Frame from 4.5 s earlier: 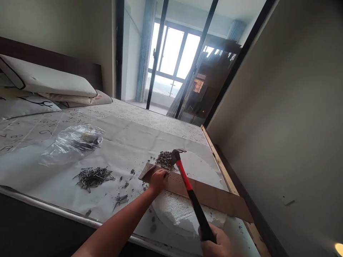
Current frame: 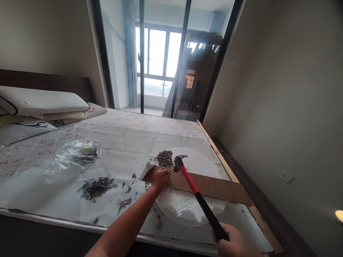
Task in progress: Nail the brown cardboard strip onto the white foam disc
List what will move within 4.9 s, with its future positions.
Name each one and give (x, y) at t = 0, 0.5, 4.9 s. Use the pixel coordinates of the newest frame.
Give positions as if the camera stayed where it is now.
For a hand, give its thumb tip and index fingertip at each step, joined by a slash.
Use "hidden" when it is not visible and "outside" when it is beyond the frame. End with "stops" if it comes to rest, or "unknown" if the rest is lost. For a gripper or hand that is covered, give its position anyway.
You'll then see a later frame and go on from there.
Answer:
red and black claw hammer: (198, 196) (192, 186) hidden
left hand: (170, 174)/(170, 176) (169, 175)/(170, 177) (178, 169)/(177, 173)
right hand: (220, 246)/(220, 246) (207, 228)/(206, 224) unknown

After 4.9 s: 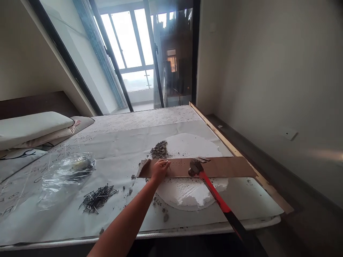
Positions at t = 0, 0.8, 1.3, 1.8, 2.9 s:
red and black claw hammer: hidden hidden (185, 179) (184, 176) (182, 186)
left hand: (170, 162)/(171, 166) (169, 165)/(171, 170) (169, 167)/(170, 173) stops

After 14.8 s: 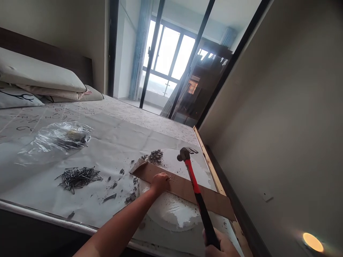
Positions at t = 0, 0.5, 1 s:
left hand: (169, 179)/(169, 183) (164, 175)/(166, 171) (109, 194)/(112, 193)

